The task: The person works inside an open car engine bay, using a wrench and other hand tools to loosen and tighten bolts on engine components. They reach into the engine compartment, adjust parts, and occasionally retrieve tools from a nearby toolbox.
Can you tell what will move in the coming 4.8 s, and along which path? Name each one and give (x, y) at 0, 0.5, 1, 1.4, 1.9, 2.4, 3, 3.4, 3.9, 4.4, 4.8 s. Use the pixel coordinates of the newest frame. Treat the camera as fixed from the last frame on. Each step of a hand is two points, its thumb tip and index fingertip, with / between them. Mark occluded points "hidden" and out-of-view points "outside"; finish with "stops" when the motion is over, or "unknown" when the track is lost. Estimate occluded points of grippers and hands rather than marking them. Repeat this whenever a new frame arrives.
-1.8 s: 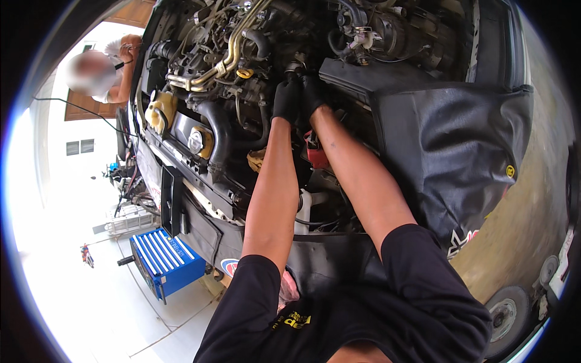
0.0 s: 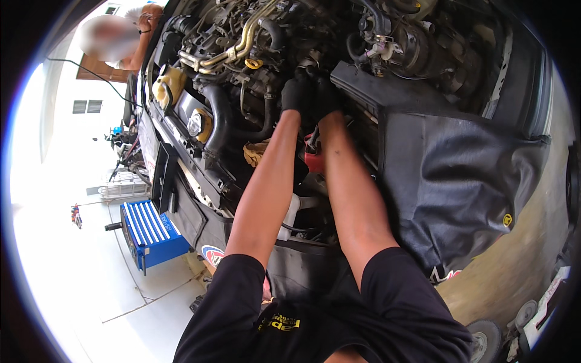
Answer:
left hand: (303, 80)/(297, 77) (299, 77)/(302, 79) (303, 71)/(305, 75) (307, 59)/(311, 68) (313, 79)/(307, 77) (304, 78)/(298, 80) (316, 70)/(316, 71) (314, 67)/(310, 78) (299, 70)/(302, 77) (307, 81)/(304, 80) (298, 67)/(290, 76)
right hand: (305, 70)/(298, 73) (306, 69)/(299, 75) (309, 67)/(301, 68) (314, 48)/(308, 50) (309, 61)/(296, 63) (308, 67)/(297, 70) (316, 64)/(308, 63) (323, 59)/(313, 59) (305, 68)/(298, 69) stops

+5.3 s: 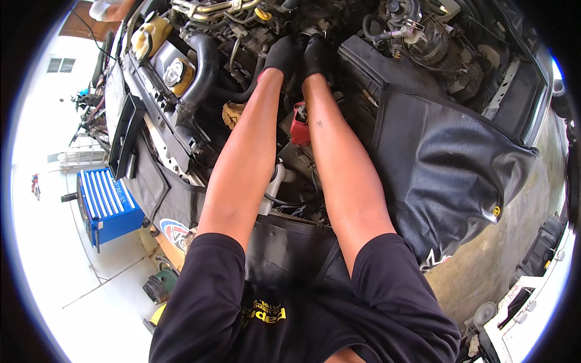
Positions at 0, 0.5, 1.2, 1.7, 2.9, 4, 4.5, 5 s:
ratchet wrench with blue handle: hidden hidden (97, 171) (128, 145) (323, 68) (316, 61) (324, 72) (325, 71)
left hand: (305, 39)/(297, 45) (315, 42)/(309, 48) (330, 35)/(342, 39) (312, 43)/(336, 42) (307, 56)/(320, 43) (312, 61)/(315, 47) (320, 69)/(313, 48) (316, 66)/(314, 49)
right hand: (308, 40)/(310, 43) (314, 48)/(318, 49) (113, 134)/(108, 130) (134, 135)/(133, 133) (332, 72)/(339, 68) (330, 61)/(336, 60) (328, 76)/(338, 79) (335, 82)/(342, 78)

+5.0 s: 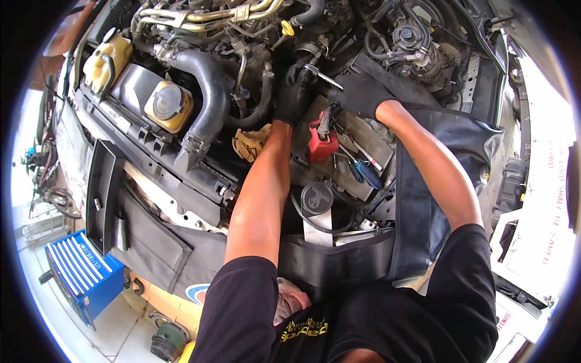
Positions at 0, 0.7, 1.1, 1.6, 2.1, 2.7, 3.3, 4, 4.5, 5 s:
ratchet wrench with blue handle: (338, 86) (349, 65) (346, 72) (337, 59) (318, 51) (330, 81) (297, 37) (291, 39) (291, 37) (284, 33)
left hand: (316, 79)/(311, 62) (315, 68)/(312, 56) (312, 72)/(303, 63) (317, 75)/(299, 61) (308, 58)/(291, 63) (314, 69)/(301, 62) (311, 61)/(297, 62) (300, 63)/(291, 58) (300, 60)/(290, 59) (295, 64)/(297, 57)
right hand: (342, 95)/(344, 91) (345, 49)/(344, 60) (321, 58)/(318, 70) (346, 77)/(354, 70) (440, 90)/(445, 88) (443, 91)/(445, 87) (441, 91)/(445, 90) (435, 91)/(439, 88) (432, 87)/(431, 79) (431, 87)/(430, 78)

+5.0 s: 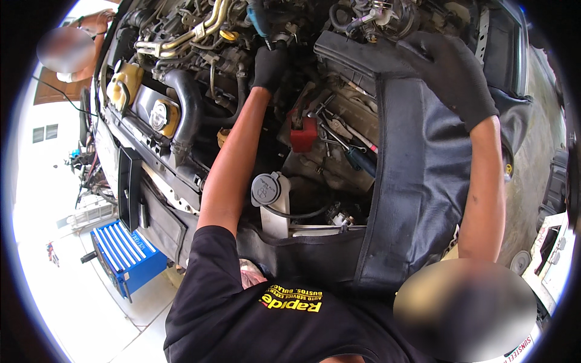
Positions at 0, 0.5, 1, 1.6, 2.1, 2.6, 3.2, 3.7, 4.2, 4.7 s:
ratchet wrench with blue handle: (262, 30) (248, 34) (245, 34) (261, 28) (249, 32) (250, 35) (258, 32) (252, 31) (297, 40) (262, 32)
left hand: (286, 55)/(289, 48) (288, 56)/(286, 50) (290, 59)/(287, 46) (292, 53)/(284, 52) (295, 55)/(291, 45) (289, 53)/(284, 51) (288, 54)/(279, 51) (280, 52)/(279, 53) (299, 53)/(292, 51) (292, 44)/(300, 52)
right hand: (408, 49)/(411, 38) (406, 50)/(410, 39) (401, 53)/(408, 42) (402, 53)/(409, 42) (401, 54)/(410, 45) (394, 54)/(405, 46) (397, 53)/(405, 43) (378, 53)/(380, 46) (279, 14)/(286, 14) (313, 21)/(311, 21)

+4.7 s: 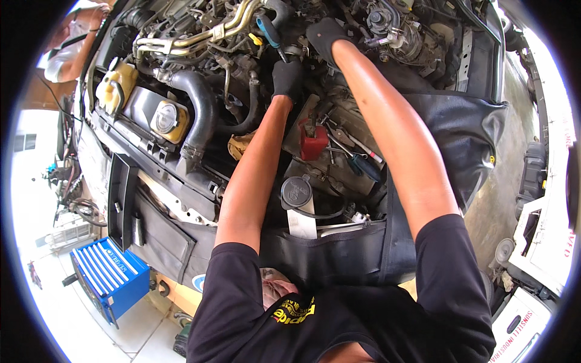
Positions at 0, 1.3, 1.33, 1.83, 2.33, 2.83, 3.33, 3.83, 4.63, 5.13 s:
ratchet wrench with blue handle: (274, 42) (314, 77) (321, 83) (353, 166) (349, 160) (339, 166) stops
left hand: (295, 57)/(301, 65) (299, 94)/(293, 89) (302, 98)/(299, 91) (342, 126)/(342, 119) (341, 125)/(340, 116) (330, 89)/(328, 86) (314, 64)/(314, 59) (311, 56)/(309, 53) (317, 50)/(312, 49) (316, 50)/(312, 50)
right hand: (318, 37)/(315, 36) (331, 39)/(325, 37) (331, 40)/(325, 37) (329, 41)/(323, 38) (331, 41)/(324, 38) (330, 37)/(323, 35) (335, 37)/(329, 35) (327, 38)/(319, 35) (337, 36)/(328, 34) (326, 40)/(323, 39)

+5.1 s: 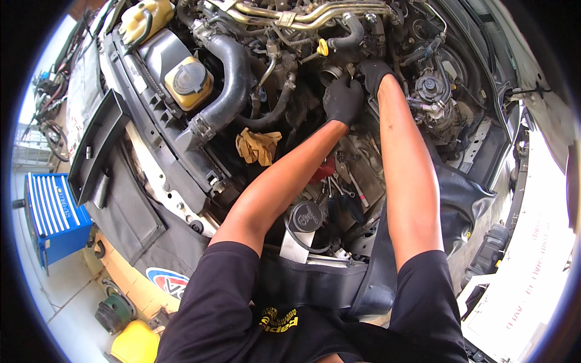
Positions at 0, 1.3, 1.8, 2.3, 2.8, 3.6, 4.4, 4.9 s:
left hand: (357, 81)/(350, 78) (358, 74)/(354, 79) (356, 70)/(351, 78) (356, 69)/(351, 75) (355, 69)/(352, 73) (354, 72)/(348, 79) (361, 84)/(354, 78) (350, 78)/(346, 75)
right hand: (363, 74)/(359, 71) (365, 83)/(365, 80) (366, 84)/(364, 79) (368, 86)/(363, 80) (368, 86)/(365, 83) (365, 79)/(360, 74) (358, 75)/(356, 72) (357, 75)/(354, 72)

